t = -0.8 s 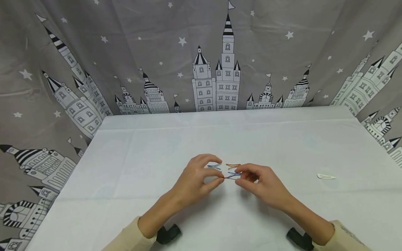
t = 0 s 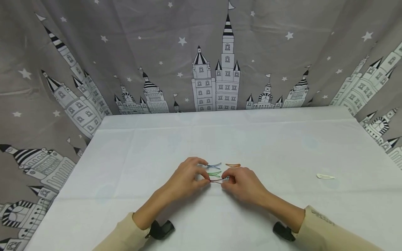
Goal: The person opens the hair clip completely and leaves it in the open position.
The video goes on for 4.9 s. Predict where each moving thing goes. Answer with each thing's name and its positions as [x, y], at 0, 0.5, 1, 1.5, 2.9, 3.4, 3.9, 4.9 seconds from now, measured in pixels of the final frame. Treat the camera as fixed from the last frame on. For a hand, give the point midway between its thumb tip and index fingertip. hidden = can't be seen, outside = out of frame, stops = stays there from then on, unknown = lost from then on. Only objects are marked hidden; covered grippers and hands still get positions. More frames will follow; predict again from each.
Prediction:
left hand: [202, 182] [199, 183] [198, 184] [198, 182] [199, 180] [199, 179] [196, 168] [193, 167]
right hand: [217, 182] [213, 183] [213, 184] [213, 183] [234, 174] [259, 169] [290, 168] [323, 171]

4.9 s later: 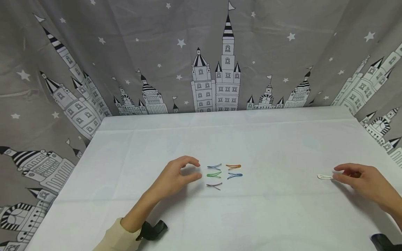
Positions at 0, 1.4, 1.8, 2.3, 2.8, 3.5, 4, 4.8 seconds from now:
white snap hair clip: [326, 177] [326, 175] [326, 175] [328, 170] [314, 168] [291, 176] [277, 183] [255, 182]
left hand: [193, 170] [194, 173] [194, 174] [195, 173] [195, 173] [196, 174] [203, 175] [216, 180]
right hand: [325, 173] [325, 179] [325, 179] [324, 175] [310, 172] [290, 180] [275, 185] [255, 185]

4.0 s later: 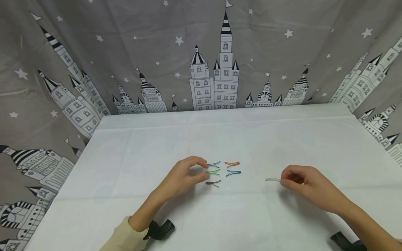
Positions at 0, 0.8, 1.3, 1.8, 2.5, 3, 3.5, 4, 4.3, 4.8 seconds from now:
white snap hair clip: [274, 179] [253, 178] [243, 180] [242, 182] [242, 182] [243, 187] [242, 186] [241, 184] stops
left hand: [201, 173] [214, 178] [228, 183] [229, 184] [229, 182] [232, 189] [232, 188] [229, 186] stops
right hand: [273, 182] [253, 182] [242, 184] [240, 185] [234, 185] [236, 189] [237, 188] [235, 186] [235, 185] [235, 183]

